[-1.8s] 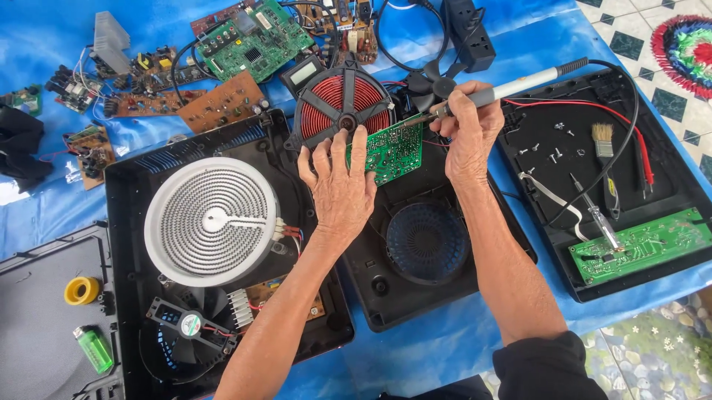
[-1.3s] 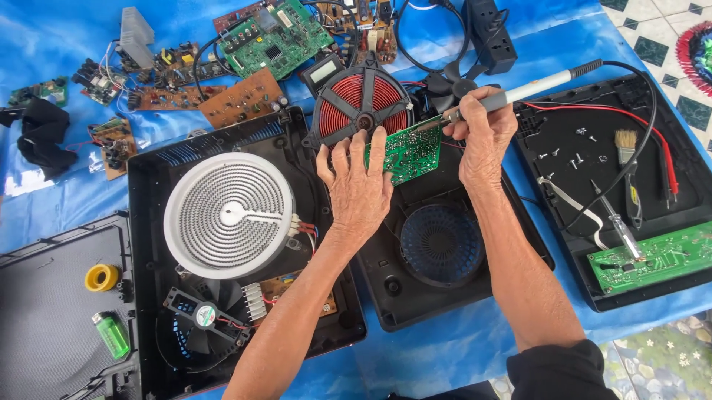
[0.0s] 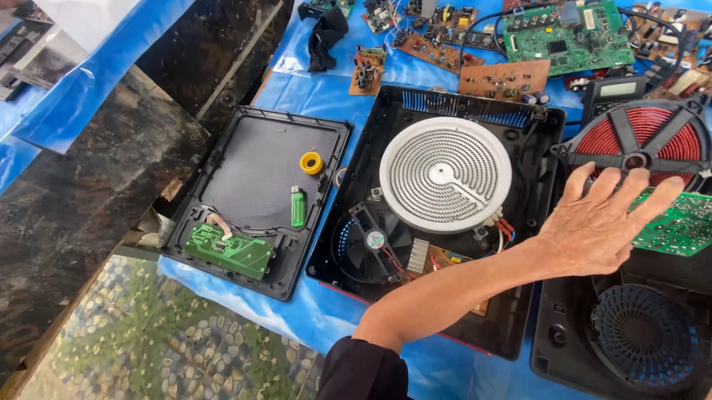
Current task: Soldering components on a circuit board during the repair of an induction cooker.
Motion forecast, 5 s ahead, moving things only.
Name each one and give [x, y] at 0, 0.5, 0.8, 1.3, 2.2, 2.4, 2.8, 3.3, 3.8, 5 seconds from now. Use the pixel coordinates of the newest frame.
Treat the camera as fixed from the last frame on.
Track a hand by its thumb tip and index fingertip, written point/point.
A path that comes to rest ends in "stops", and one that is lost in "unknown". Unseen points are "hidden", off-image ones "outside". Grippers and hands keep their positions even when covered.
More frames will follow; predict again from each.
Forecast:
small green circuit board with solder joints: [674, 222] [690, 225] stops
left hand: [632, 218]/[670, 184] [616, 229]/[678, 186] [610, 243]/[684, 185] [615, 238]/[688, 185] stops

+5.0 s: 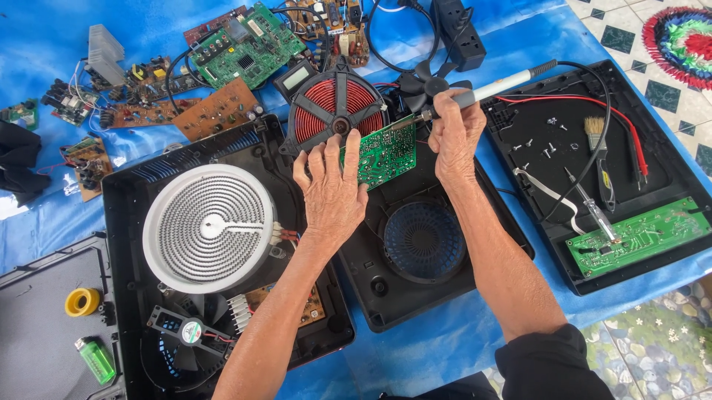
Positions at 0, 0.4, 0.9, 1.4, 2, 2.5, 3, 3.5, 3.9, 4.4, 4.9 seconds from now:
white and grey soldering iron: [474, 96] [492, 93] [450, 103] [436, 107] [441, 104] [444, 105] [446, 104] [448, 103] [448, 103] [438, 108] [436, 108]
left hand: [359, 186]/[354, 133] [359, 182]/[343, 132] stops
right hand: [441, 93]/[440, 98] [456, 90]/[452, 98] [413, 104]/[412, 108] [400, 110]/[399, 113] [405, 108]/[403, 112] [409, 107]/[406, 111] [411, 105]/[409, 110] [413, 102]/[412, 110] [412, 105]/[410, 111] [402, 110]/[399, 114] [403, 109]/[400, 115]

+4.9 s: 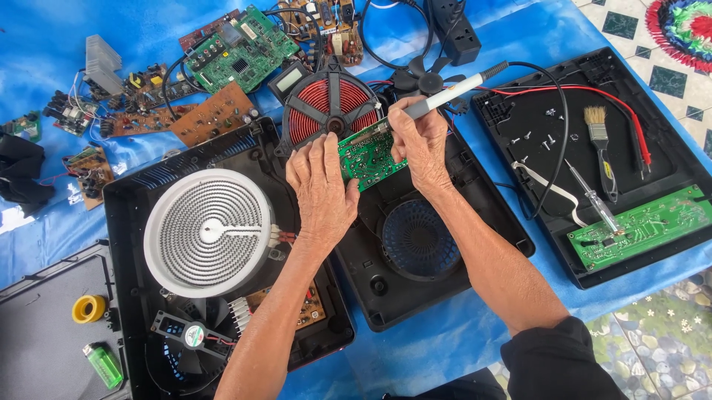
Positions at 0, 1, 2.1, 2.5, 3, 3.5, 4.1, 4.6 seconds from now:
white and grey soldering iron: [427, 104] [436, 100] [454, 95] [447, 99] [451, 97] [452, 96] [456, 95] [458, 95]
right hand: [393, 107]/[391, 113] [402, 102]/[399, 108] [417, 95]/[416, 102] [410, 99]/[410, 106] [415, 97]/[415, 104] [417, 97]/[417, 104] [420, 95]/[420, 103] [422, 94]/[423, 101]

